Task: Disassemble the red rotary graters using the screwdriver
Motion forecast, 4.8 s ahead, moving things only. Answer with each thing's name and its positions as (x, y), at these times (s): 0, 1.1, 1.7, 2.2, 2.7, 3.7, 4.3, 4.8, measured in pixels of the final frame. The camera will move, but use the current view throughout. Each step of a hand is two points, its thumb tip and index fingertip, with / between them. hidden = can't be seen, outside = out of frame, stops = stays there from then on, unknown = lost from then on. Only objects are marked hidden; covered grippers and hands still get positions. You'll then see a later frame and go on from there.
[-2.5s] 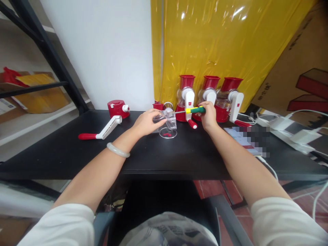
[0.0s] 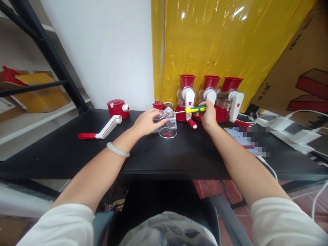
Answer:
right hand: (206, 98)/(202, 106) (202, 98)/(202, 106) (202, 98)/(202, 107) (203, 99)/(203, 105) (200, 101)/(202, 104) (203, 98)/(202, 106) (203, 101)/(202, 105) (200, 101)/(202, 105)

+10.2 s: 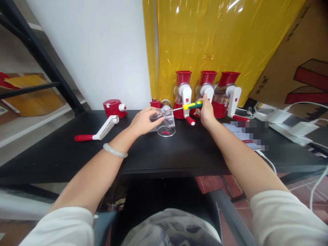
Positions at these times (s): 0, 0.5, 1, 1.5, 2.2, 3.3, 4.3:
left hand: (163, 119)/(160, 116) (161, 118)/(158, 117) (161, 118)/(155, 122) (161, 114)/(158, 119) stops
right hand: (201, 93)/(199, 102) (198, 96)/(197, 103) (195, 99)/(197, 102) (198, 95)/(197, 103) (198, 95)/(197, 103) (196, 99)/(197, 102) (196, 96)/(197, 103)

